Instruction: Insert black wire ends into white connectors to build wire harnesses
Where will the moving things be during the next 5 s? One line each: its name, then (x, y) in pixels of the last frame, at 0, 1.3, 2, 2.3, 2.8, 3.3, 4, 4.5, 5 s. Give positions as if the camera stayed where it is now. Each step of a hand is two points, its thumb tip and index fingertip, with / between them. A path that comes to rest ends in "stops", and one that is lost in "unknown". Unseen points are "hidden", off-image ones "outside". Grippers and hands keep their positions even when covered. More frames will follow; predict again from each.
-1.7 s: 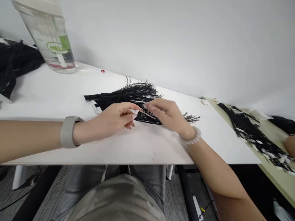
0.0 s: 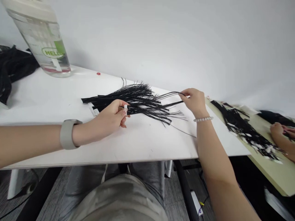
black wire harness with white connectors: (154, 108) (152, 112) (154, 103) (155, 100) (148, 98) (150, 102) (151, 122) (135, 128) (133, 133)
left hand: (128, 110)/(129, 108) (135, 129)/(133, 128) (135, 115)/(132, 120) (131, 106)/(127, 113) (125, 105)/(123, 107) (126, 106)/(123, 108) (132, 110)/(128, 114) (132, 113)/(125, 117) (131, 109)/(126, 119)
right hand: (180, 96)/(180, 96) (177, 96)/(177, 94) (200, 90)/(196, 81) (201, 87)/(201, 81) (204, 83)/(203, 80) (217, 80)/(218, 69) (186, 98)/(198, 83) (147, 116)/(133, 113) (140, 121)/(133, 111)

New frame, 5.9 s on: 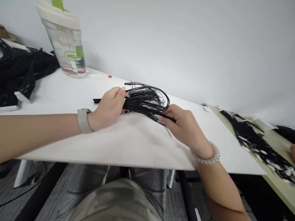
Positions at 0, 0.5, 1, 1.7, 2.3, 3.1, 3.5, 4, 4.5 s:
black wire harness with white connectors: (150, 110) (150, 130) (154, 147) (154, 144) (154, 149) (154, 159) (155, 163) (154, 164) (155, 159)
left hand: (126, 89)/(128, 98) (135, 102)/(135, 112) (138, 110)/(134, 121) (138, 111)/(138, 121) (141, 113)/(140, 124) (145, 118)/(141, 130) (147, 123)/(139, 134) (147, 125)/(140, 137) (145, 116)/(138, 127)
right hand: (160, 119)/(161, 117) (152, 131)/(140, 130) (141, 131)/(144, 141) (177, 111)/(175, 112) (158, 114)/(156, 116) (154, 117)/(153, 122) (157, 119)/(154, 125) (157, 120)/(154, 126) (155, 130)/(163, 121)

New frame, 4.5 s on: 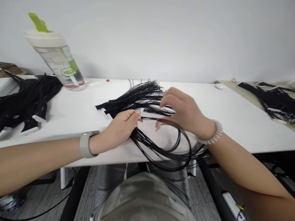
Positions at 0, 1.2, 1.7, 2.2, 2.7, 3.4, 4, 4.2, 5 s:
black wire harness with white connectors: (161, 152) (161, 146) (163, 145) (161, 144) (162, 147) (162, 148) (162, 149) (162, 149) (162, 151)
left hand: (143, 111)/(140, 124) (139, 109)/(136, 121) (139, 109)/(137, 121) (140, 110)/(137, 122) (143, 112)/(139, 124) (142, 114)/(139, 126) (142, 115)/(139, 126) (143, 115)/(139, 126) (144, 117)/(140, 128)
right hand: (155, 123)/(163, 112) (154, 130)/(155, 136) (216, 67)/(206, 62) (152, 108)/(155, 113) (151, 109)/(153, 115) (151, 110)/(154, 116) (151, 111)/(155, 117) (152, 112)/(154, 118) (148, 112)/(150, 117)

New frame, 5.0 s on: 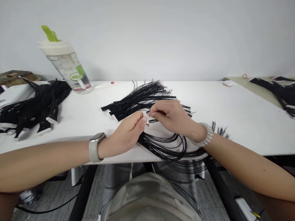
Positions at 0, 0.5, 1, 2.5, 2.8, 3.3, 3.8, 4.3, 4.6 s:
black wire harness with white connectors: (166, 152) (165, 143) (166, 139) (165, 144) (163, 146) (164, 147) (164, 147) (165, 150) (164, 151)
left hand: (147, 118)/(144, 128) (145, 113)/(142, 122) (139, 106)/(138, 116) (139, 110)/(138, 123) (141, 110)/(140, 124) (141, 110)/(140, 124) (143, 111)/(141, 125) (145, 115)/(145, 126) (146, 117)/(144, 129)
right hand: (151, 113)/(153, 118) (156, 113)/(160, 107) (162, 128)/(177, 134) (168, 96)/(167, 97) (156, 110)/(155, 112) (155, 108)/(156, 111) (156, 108)/(155, 111) (156, 110)/(154, 114) (157, 111)/(153, 115)

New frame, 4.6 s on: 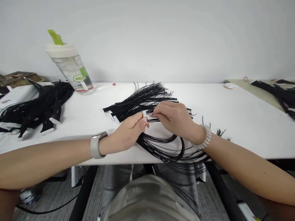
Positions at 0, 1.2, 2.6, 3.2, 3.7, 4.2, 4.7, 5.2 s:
black wire harness with white connectors: (165, 153) (166, 157) (167, 151) (165, 147) (166, 144) (166, 146) stops
left hand: (147, 118)/(145, 130) (149, 123)/(146, 134) (143, 112)/(142, 124) (139, 110)/(139, 121) (140, 110)/(139, 122) (140, 110)/(140, 123) (143, 112)/(142, 124) (143, 112)/(142, 125)
right hand: (157, 112)/(154, 116) (160, 114)/(155, 119) (158, 120)/(158, 112) (146, 131)/(149, 139) (165, 119)/(164, 121) (195, 85)/(195, 92) (183, 85)/(172, 77) (164, 105)/(162, 103)

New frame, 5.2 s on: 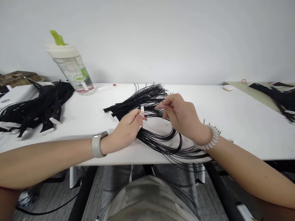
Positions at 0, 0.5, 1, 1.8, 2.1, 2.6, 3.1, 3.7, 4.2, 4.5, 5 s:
black wire harness with white connectors: (165, 147) (166, 148) (166, 149) (166, 151) (166, 152) (167, 153) (167, 152) (167, 138) (167, 146) (165, 145) (165, 147)
left hand: (144, 112)/(142, 125) (144, 113)/(142, 125) (144, 113)/(142, 125) (146, 115)/(143, 126) (147, 116)/(145, 126) (149, 118)/(145, 129) (149, 119)/(145, 130) (139, 106)/(140, 117) (141, 111)/(140, 122) (142, 111)/(141, 123) (145, 112)/(143, 125)
right hand: (164, 106)/(163, 103) (158, 111)/(158, 115) (161, 112)/(161, 116) (159, 111)/(158, 114) (160, 111)/(157, 115) (160, 112)/(157, 116) (157, 113)/(156, 117) (160, 129)/(171, 135) (154, 132)/(156, 138) (188, 92)/(184, 89) (162, 110)/(164, 112)

